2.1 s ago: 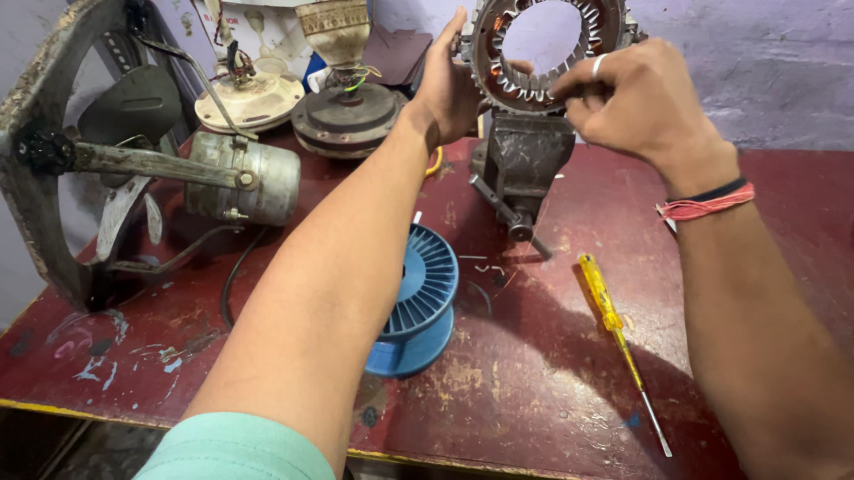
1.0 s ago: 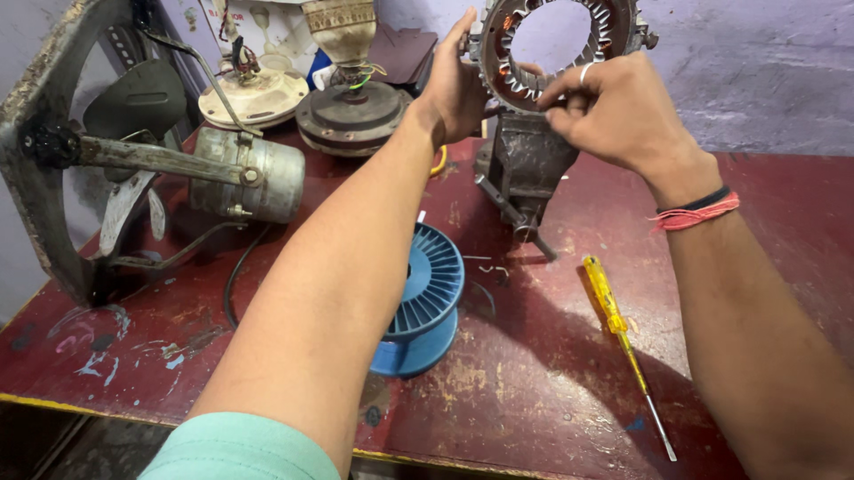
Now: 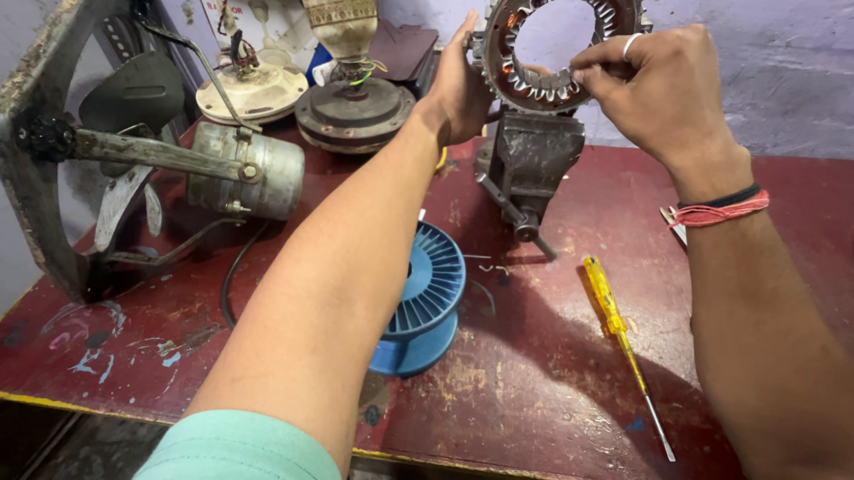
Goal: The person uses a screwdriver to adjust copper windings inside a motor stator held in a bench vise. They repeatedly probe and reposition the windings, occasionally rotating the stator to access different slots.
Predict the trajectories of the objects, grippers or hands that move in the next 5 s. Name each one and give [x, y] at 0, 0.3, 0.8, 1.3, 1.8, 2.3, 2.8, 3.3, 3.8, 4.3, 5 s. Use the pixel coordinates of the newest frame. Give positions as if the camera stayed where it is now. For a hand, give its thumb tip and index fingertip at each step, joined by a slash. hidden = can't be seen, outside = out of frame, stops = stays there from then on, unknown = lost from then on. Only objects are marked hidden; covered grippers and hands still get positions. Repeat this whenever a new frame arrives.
left hand: [473, 11]/[536, 36] [473, 15]/[532, 28] [479, 21]/[529, 38] [486, 27]/[534, 42] [479, 36]/[525, 46] [415, 29]/[427, 34] [550, 104]/[493, 154] [598, 145]/[544, 166] [571, 108]/[544, 140] [588, 81]/[534, 115] [533, 77]/[536, 66]
right hand: [589, 69]/[583, 62] [573, 75]/[570, 69] [580, 92]/[577, 76] [637, 69]/[624, 72] [590, 68]/[643, 21] [588, 97]/[581, 47] [587, 99]/[572, 33] [583, 100]/[567, 43] stops

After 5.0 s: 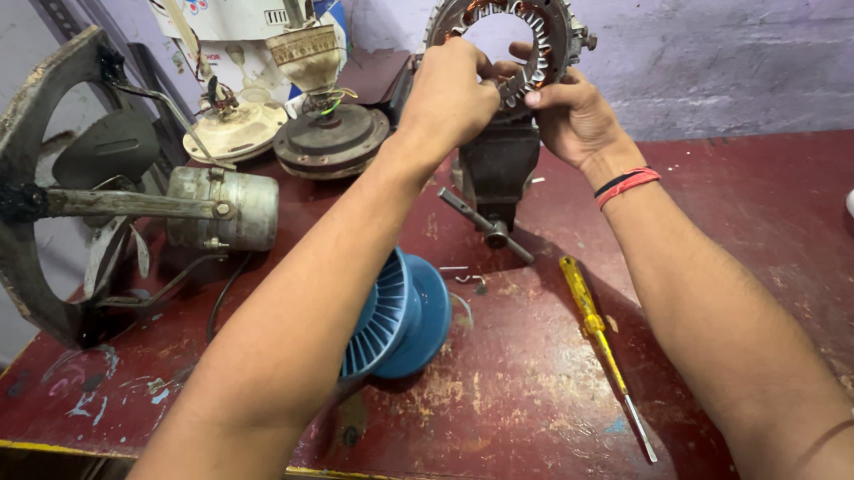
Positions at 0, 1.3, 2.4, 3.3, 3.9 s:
blue plastic wire spool: [395, 315] [411, 296] stops
left hand: [483, 86]/[487, 74] [386, 58]/[405, 55] [419, 27]/[490, 61] [423, 29]/[492, 55] [423, 28]/[486, 39]
right hand: [534, 104]/[514, 48] [581, 78]/[579, 48] [514, 113]/[522, 121] [545, 87]/[546, 79] [483, 116]/[492, 90]

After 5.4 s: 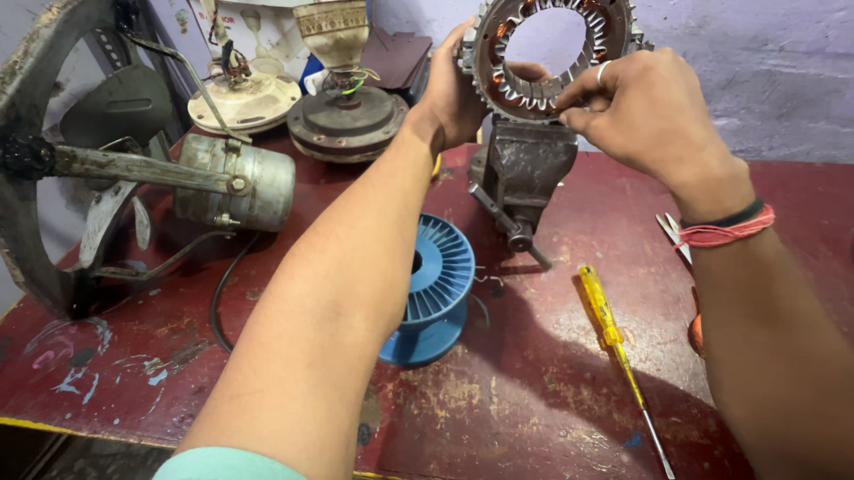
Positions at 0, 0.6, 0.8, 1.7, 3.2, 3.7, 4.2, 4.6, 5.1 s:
left hand: [469, 18]/[525, 32] [465, 18]/[522, 29] [468, 20]/[523, 34] [460, 3]/[521, 16] [465, 69]/[527, 59] [526, 106]/[519, 50] [528, 113]/[518, 56] stops
right hand: [568, 115]/[565, 95] [560, 129]/[556, 114] [559, 131]/[554, 115] [546, 122]/[545, 117] [560, 96]/[562, 111] [549, 94]/[555, 93] [574, 98]/[583, 106] [568, 86]/[575, 98] [564, 101]/[577, 107]

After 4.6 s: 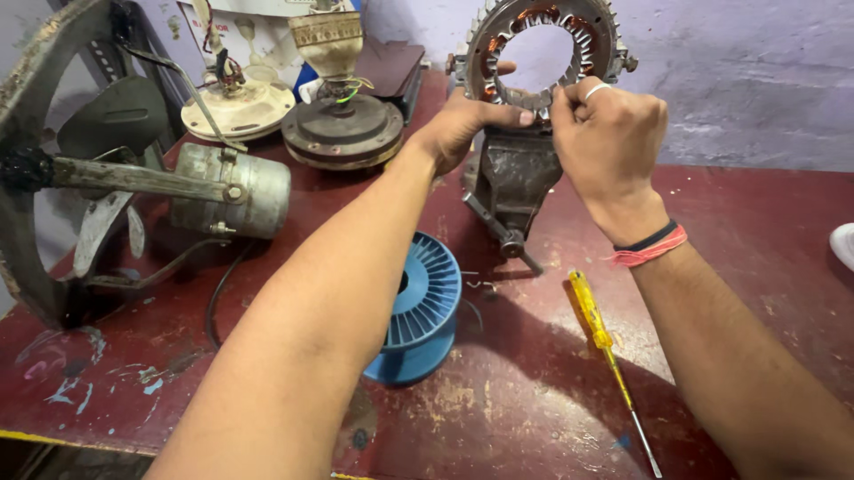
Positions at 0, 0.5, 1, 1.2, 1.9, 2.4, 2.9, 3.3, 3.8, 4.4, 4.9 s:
left hand: [523, 121]/[513, 66] [523, 119]/[513, 69] [520, 121]/[514, 71] [521, 120]/[515, 73] [521, 116]/[511, 78] [520, 117]/[511, 87] [518, 120]/[514, 89] [518, 124]/[511, 90] [517, 125]/[521, 105] [517, 127]/[513, 90] [516, 123]/[519, 89]
right hand: [560, 95]/[567, 106] [557, 109]/[569, 115] [559, 107]/[571, 121] [555, 107]/[567, 122] [597, 118]/[608, 53] [589, 40]/[554, 40] [540, 83]/[528, 71] [521, 84]/[518, 89] [553, 76]/[542, 78] [637, 54]/[581, 60] [554, 119]/[576, 115]

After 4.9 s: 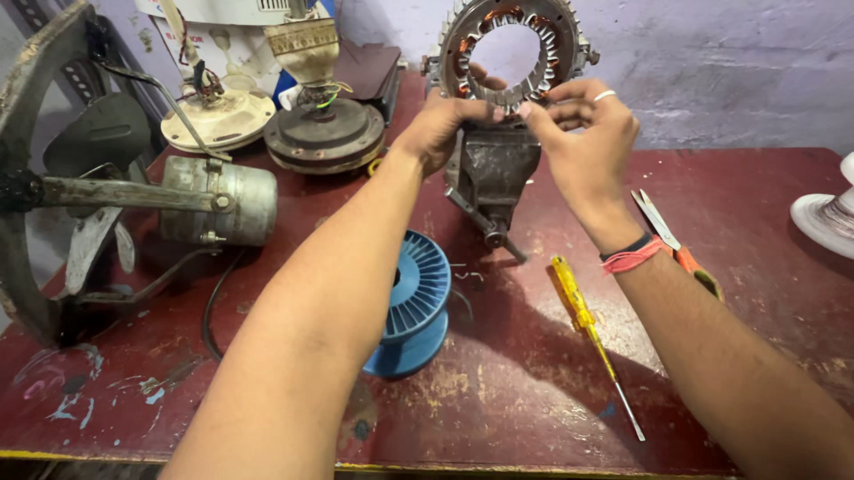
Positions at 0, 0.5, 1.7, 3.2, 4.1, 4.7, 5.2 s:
yellow screwdriver: [584, 319] [584, 319] [584, 319] [584, 319] [584, 319] [584, 302] [651, 43]
left hand: [495, 114]/[496, 82] [495, 115]/[491, 82] [496, 117]/[486, 81] [497, 112]/[486, 72] [496, 116]/[484, 74] [495, 115]/[490, 74] [501, 122]/[480, 66]
right hand: [531, 108]/[551, 102] [517, 112]/[517, 127] [580, 82]/[586, 78] [514, 101]/[528, 70] [559, 110]/[553, 88] [559, 279]/[574, 284] [707, 9]/[683, 38]

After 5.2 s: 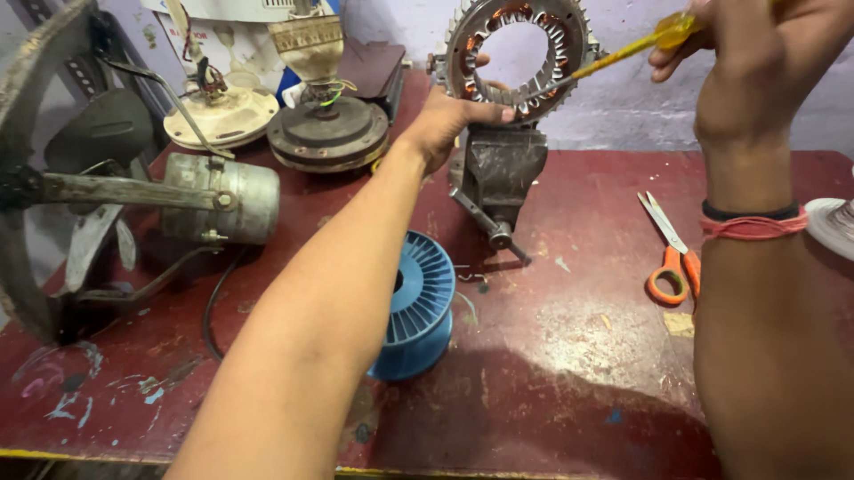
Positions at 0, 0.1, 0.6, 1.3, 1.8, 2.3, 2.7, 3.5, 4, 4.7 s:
yellow screwdriver: [663, 36] [656, 47] [624, 71] [622, 81] [667, 77] [634, 43] [604, 33] [548, 64] [539, 69] [562, 65]
right hand: outside/[697, 29] [704, 16]/[684, 44] [665, 51]/[665, 63] [665, 52]/[693, 49] [726, 44]/[740, 58] [670, 40]/[644, 39] [632, 36]/[611, 46] [560, 35]/[554, 53] [546, 37]/[544, 57] [579, 30]/[575, 46]

